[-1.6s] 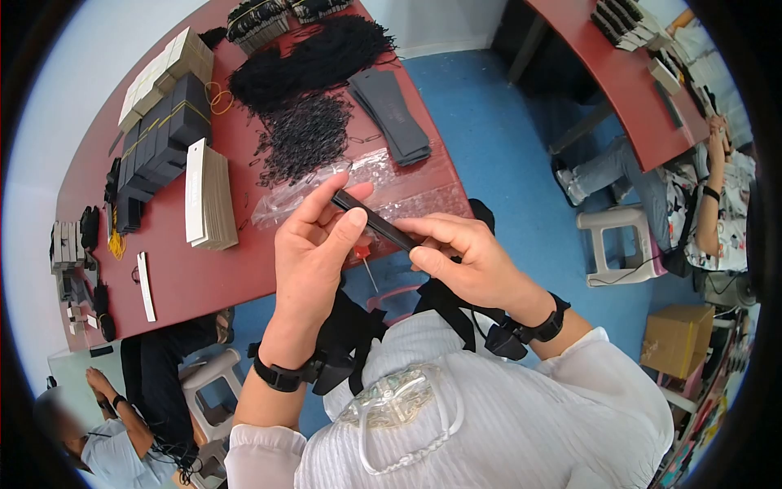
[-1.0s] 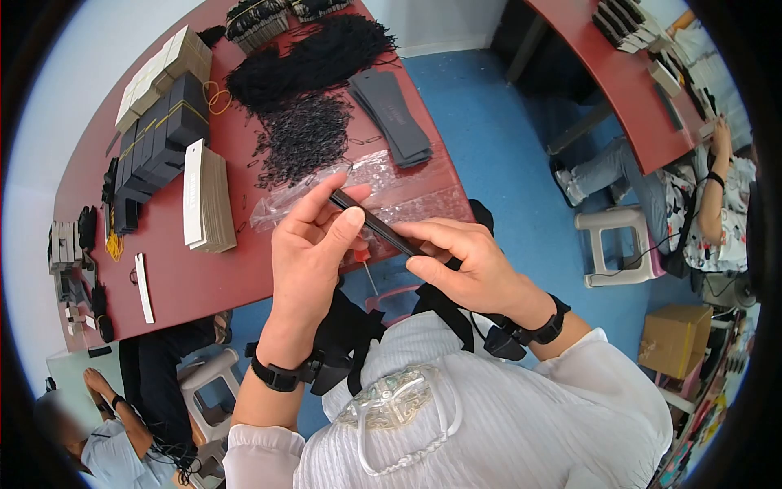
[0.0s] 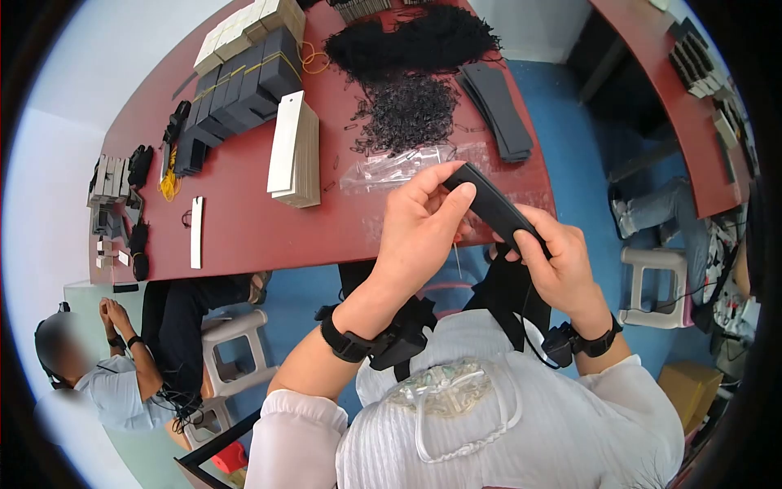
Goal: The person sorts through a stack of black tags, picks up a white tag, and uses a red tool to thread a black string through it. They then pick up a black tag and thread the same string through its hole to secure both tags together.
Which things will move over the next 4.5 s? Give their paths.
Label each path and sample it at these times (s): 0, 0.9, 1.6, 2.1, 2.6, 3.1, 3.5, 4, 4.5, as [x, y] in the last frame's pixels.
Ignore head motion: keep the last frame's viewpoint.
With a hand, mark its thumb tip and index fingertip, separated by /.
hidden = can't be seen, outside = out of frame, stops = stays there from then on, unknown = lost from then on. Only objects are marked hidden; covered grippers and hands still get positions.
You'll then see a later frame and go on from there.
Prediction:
stack of black tags: [499, 210] [494, 198] [492, 195] stops
black tag: hidden hidden hidden hidden [183, 152] [175, 169] [198, 172] [301, 155] [356, 165]
left hand: [471, 186]/[468, 169] [441, 220]/[438, 181] [195, 192]/[188, 186] [201, 158]/[199, 162] [184, 162]/[183, 167] [165, 208]/[171, 210] [181, 222]/[187, 221] [251, 215]/[258, 213] [297, 218]/[303, 215]
right hand: [514, 240]/[506, 208] [508, 225]/[507, 182] [503, 217]/[508, 181] [501, 211]/[506, 176] [502, 209]/[512, 179] [500, 211]/[511, 178] [500, 208]/[510, 177] [502, 212]/[512, 180] [508, 211]/[523, 184]

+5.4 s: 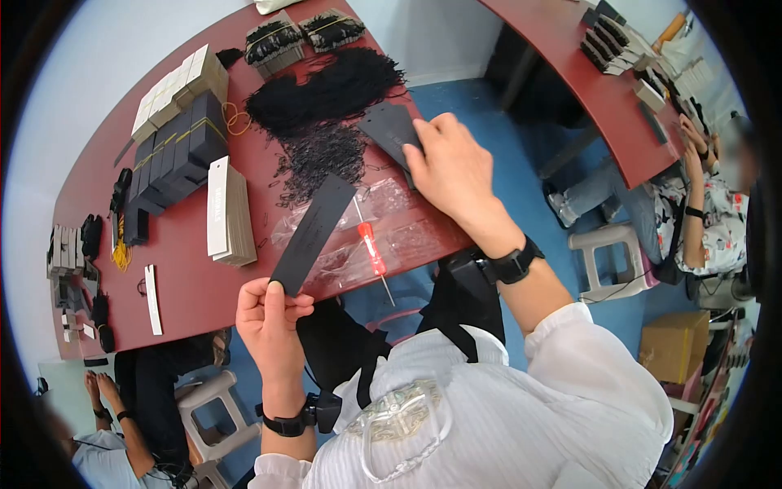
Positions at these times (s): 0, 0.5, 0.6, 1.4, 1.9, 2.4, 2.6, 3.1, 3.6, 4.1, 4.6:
black tag: [313, 235] [385, 239] [395, 241] [405, 292] [406, 310] [393, 299] [389, 288] [383, 281] stops
left hand: [271, 282]/[277, 280] [370, 309]/[373, 305] [378, 314]/[381, 310] [357, 294]/[344, 267] [381, 305]/[372, 285] [375, 299]/[370, 288] [373, 298]/[367, 287] [307, 243]/[305, 230] [273, 275]/[270, 267] [229, 249]/[217, 240] [212, 242]/[193, 229]
right hand: [414, 148]/[422, 129] [393, 268]/[375, 236] [395, 269]/[373, 248] [429, 314]/[415, 320] [415, 321]/[410, 324] [397, 307]/[390, 311] [395, 300]/[394, 296] [441, 278]/[436, 264] [442, 134]/[438, 125] [379, 182]/[377, 175] [424, 169]/[421, 155]

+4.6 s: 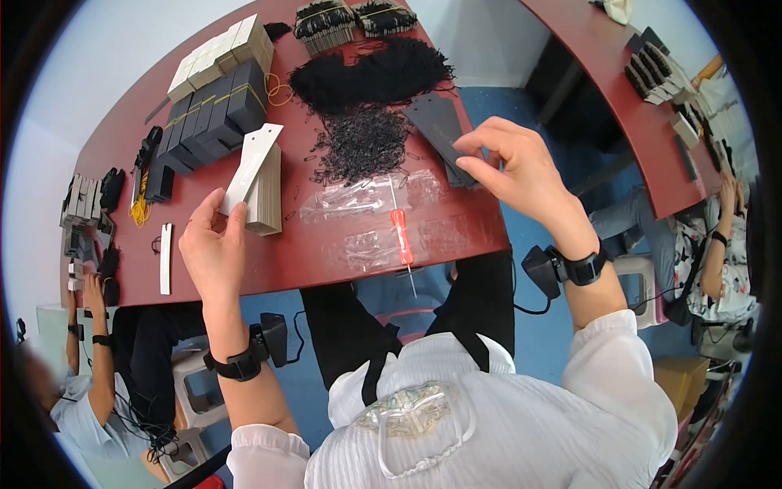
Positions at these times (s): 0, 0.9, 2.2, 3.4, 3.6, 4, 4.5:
white tag: [249, 170] [456, 277] [411, 274] stops
black string: hidden hidden hidden [469, 124] [474, 227] [437, 320] [417, 288]
left hand: [238, 207]/[221, 192] [403, 314]/[396, 289] [391, 287]/[378, 290] [411, 139]/[412, 133] [388, 236]/[391, 227] [427, 322]/[429, 322] [399, 290]/[403, 290]
right hand: [468, 164]/[467, 150] [460, 277]/[455, 277] [492, 134]/[489, 125] [519, 140]/[519, 142] [536, 232]/[538, 236] [446, 337]/[432, 306] [433, 296]/[430, 295]

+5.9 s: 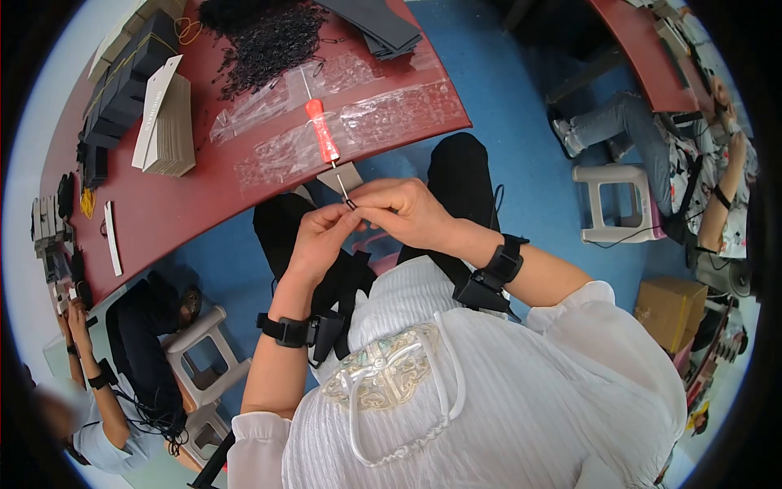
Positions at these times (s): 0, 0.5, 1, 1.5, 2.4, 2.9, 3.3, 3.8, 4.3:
black tag: hidden hidden hidden [377, 233] [381, 239] [381, 191] hidden hidden hidden
white tag: [341, 178] [341, 178] [349, 183] [384, 229] [396, 241] [391, 188] [399, 216] [406, 198] [311, 100]
black string: [351, 204] [352, 204] [357, 205] [360, 215] [358, 228] [385, 251] [362, 241] [325, 193] [250, 133]
left hand: [358, 214]/[366, 214] [357, 215]/[359, 210] [345, 199]/[337, 185] [360, 243]/[368, 228] [334, 221]/[339, 225] [379, 255]/[393, 214] [358, 247]/[359, 204] [267, 188]/[255, 161] [227, 127]/[220, 110]
right hand: [360, 211]/[351, 210] [361, 210]/[352, 206] [371, 212]/[367, 221] [386, 242]/[385, 246] [404, 247]/[405, 249] [399, 251]/[397, 248] [417, 267]/[409, 235] [384, 225]/[370, 171] [323, 120]/[306, 75]

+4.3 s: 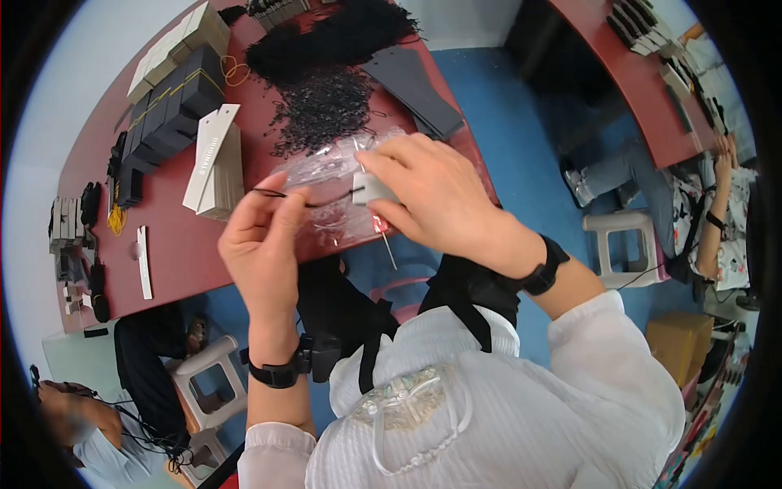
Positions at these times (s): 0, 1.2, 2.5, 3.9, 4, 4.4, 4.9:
white tag: [381, 188] [406, 184] stops
black string: [316, 203] [372, 195] [356, 201] [363, 200] [363, 202] [362, 200] [358, 197]
black safety pin: hidden hidden [349, 179] [355, 193] stops
left hand: [296, 194]/[287, 175] [361, 141]/[357, 138] [341, 189]/[329, 158] [348, 200]/[347, 192] [350, 200]/[348, 196] [351, 193]/[352, 189] [347, 199]/[342, 195]
right hand: [380, 198]/[370, 158] [385, 209]/[379, 207] [360, 193]/[356, 205] [368, 189]/[364, 191] [367, 189]/[365, 190] [368, 192]/[368, 197] [370, 200]/[362, 193]

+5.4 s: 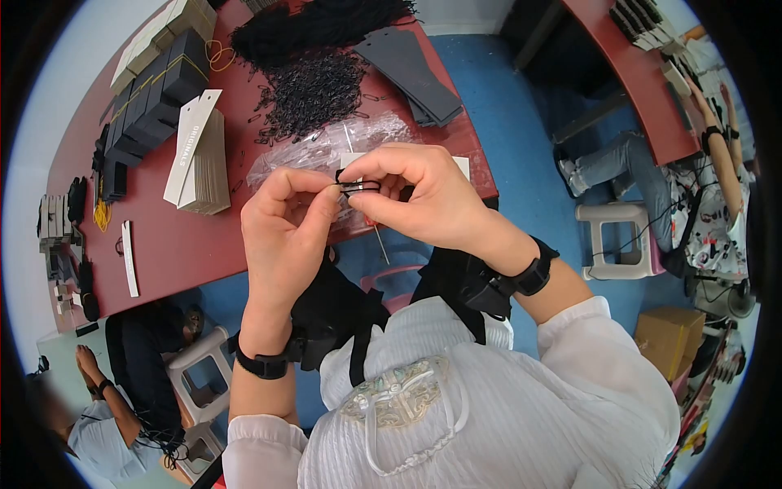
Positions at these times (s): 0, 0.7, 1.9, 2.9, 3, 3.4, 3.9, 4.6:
white tag: [401, 171] [401, 171] [469, 165] [484, 160] stops
left hand: [332, 190]/[327, 187] [330, 195]/[323, 173] [335, 184]/[344, 174] [340, 187]/[348, 190] [355, 197]/[357, 195] [332, 180]/[346, 177] [346, 186]/[349, 190] [337, 195]/[342, 191]
right hand: [359, 197]/[350, 183] [361, 189]/[359, 185] [363, 192]/[361, 182] [371, 187]/[359, 182] [372, 189]/[363, 183] [372, 181]/[363, 169] [370, 191]/[362, 182] [374, 186]/[377, 188]

